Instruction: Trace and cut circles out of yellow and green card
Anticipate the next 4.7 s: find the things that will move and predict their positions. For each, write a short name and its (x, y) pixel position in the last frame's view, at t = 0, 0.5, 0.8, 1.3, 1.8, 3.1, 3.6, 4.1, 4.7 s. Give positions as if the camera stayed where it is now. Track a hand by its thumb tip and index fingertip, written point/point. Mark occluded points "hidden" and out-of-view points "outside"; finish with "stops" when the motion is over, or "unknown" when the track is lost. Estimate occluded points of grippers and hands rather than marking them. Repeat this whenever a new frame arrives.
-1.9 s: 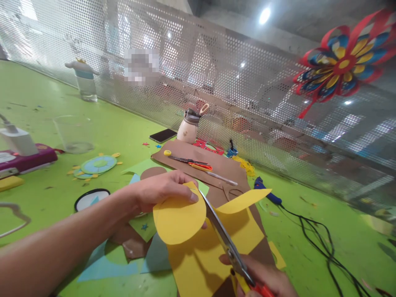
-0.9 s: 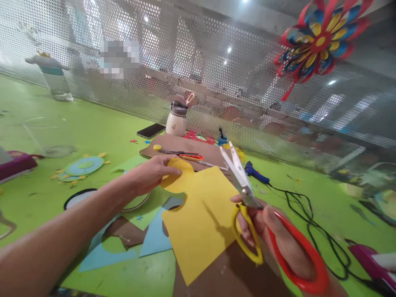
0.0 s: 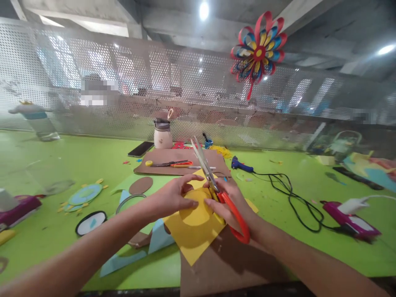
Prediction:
red and yellow handled scissors: (216, 190) (224, 178) (222, 182) (218, 183) hidden (203, 193) (204, 195) stops
yellow card circle: (197, 206) (200, 181) (191, 183) (192, 187) (176, 176) (183, 178) stops
left hand: (199, 203)/(204, 180) (202, 182)/(206, 181) (195, 180)/(198, 178) (198, 184)/(204, 184) (184, 171)/(184, 170) (187, 170)/(192, 168) stops
right hand: (205, 200)/(206, 189) (210, 182)/(211, 173) (209, 181)/(210, 173) (205, 189)/(205, 177) unknown

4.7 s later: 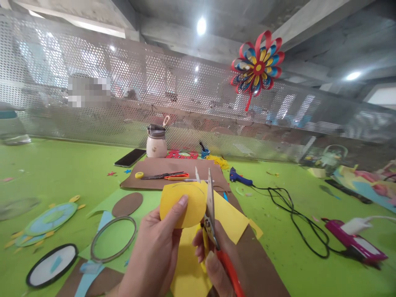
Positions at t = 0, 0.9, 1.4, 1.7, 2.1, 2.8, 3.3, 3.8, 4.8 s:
right hand: (206, 248)/(195, 225) (210, 252)/(196, 231) (211, 247)/(195, 228) (210, 246)/(195, 229) (209, 246)/(196, 230) (212, 246)/(197, 231) (211, 245)/(198, 232) (211, 244)/(197, 235) (213, 242)/(198, 234)

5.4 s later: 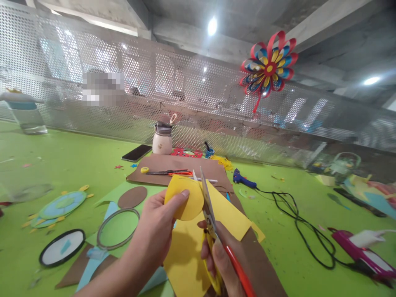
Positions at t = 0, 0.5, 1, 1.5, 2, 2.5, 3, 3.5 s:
left hand: (196, 191)/(198, 193) (190, 189)/(194, 190) (190, 189)/(194, 189) (188, 188)/(193, 188) (187, 188)/(192, 186) (187, 188)/(191, 187) (186, 188)/(189, 188) (185, 185)/(189, 187)

